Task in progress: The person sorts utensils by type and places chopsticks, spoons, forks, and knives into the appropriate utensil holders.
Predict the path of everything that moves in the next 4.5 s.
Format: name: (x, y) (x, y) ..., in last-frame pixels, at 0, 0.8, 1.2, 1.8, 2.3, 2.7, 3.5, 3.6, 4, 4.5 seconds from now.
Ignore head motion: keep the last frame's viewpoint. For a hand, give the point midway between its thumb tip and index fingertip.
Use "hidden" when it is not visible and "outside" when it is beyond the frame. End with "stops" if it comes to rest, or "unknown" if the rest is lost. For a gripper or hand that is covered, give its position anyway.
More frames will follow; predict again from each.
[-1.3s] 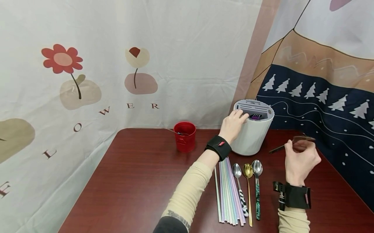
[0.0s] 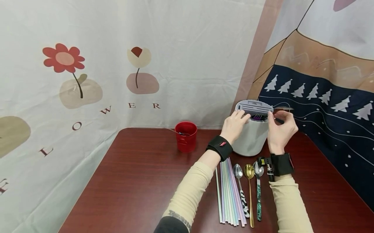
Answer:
steel spoon with dark handle: (273, 114) (266, 116) hidden hidden hidden hidden hidden hidden hidden hidden
spoon with green patterned handle: (259, 188) (259, 188) (259, 188) (259, 188) (259, 188) (259, 188) (260, 187) (260, 185) (264, 177) (269, 166)
right hand: (275, 111) (270, 117) (272, 123) (272, 139) (268, 163) (263, 177) (260, 179) (262, 177) (267, 168) (276, 160)

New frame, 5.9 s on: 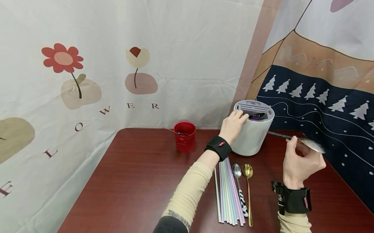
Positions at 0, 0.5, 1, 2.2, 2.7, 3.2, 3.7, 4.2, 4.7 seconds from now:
spoon with green patterned handle: (295, 140) (294, 131) (275, 117) (267, 113) stops
gold spoon: (249, 193) (249, 193) (249, 193) (249, 193) (249, 193) (249, 193) (249, 193) (250, 192) (254, 180)
right hand: (302, 135) (299, 127) (278, 113) (274, 133) (272, 142) (263, 156) (253, 180) (251, 183) (256, 174)

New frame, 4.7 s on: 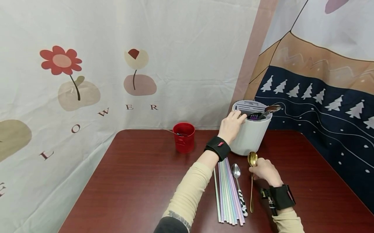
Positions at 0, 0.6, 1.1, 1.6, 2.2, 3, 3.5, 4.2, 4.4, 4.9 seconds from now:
gold spoon: (252, 180) (259, 165) (267, 150) (282, 142) (294, 143) (284, 137) (279, 119) (268, 114) stops
right hand: (255, 174) (263, 159) (273, 146) (288, 140) (300, 139) (289, 134) (284, 115) (275, 113) (273, 116) (265, 133)

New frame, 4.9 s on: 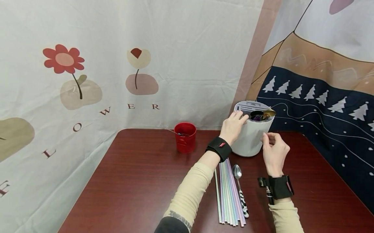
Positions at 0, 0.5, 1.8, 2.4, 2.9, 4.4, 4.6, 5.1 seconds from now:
spoon with cow-print handle: (241, 191) (241, 191) (241, 191) (241, 191) (241, 191) (249, 175) (253, 168) (263, 150)
right hand: (267, 134) (259, 147) (241, 182) (239, 184) (240, 184) (252, 171) (257, 164) (269, 145)

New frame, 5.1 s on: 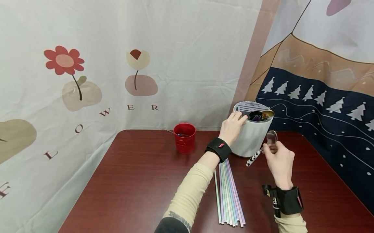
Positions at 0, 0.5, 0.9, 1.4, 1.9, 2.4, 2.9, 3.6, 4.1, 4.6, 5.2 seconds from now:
spoon with cow-print handle: (262, 150) (280, 128) (277, 119) (269, 118) (266, 117) hidden hidden hidden hidden hidden hidden
pale green chopstick: (217, 194) (217, 194) (217, 194) (217, 194) (217, 194) (217, 194) (217, 190) (216, 183) (219, 156) (230, 129) (240, 111)
left hand: (248, 121) (248, 121) (248, 120) (248, 121) (249, 121) (230, 136) (216, 171) (219, 171) (220, 148) (230, 128) (240, 111)
right hand: (268, 145) (289, 124) (284, 116) (273, 116) (271, 120) stops

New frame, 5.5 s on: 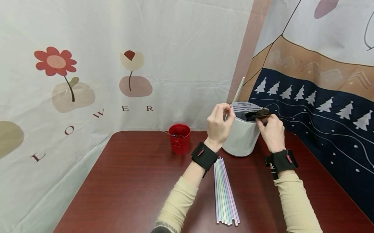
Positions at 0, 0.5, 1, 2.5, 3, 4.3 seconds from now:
pale green chopstick: (234, 102) (235, 98) (242, 105) (248, 113) stops
lavender chopstick: (216, 192) (216, 192) (216, 192) (216, 192) (216, 192) (214, 183)
left hand: (232, 108) (237, 100) (244, 106) (216, 167) (216, 173) (216, 174)

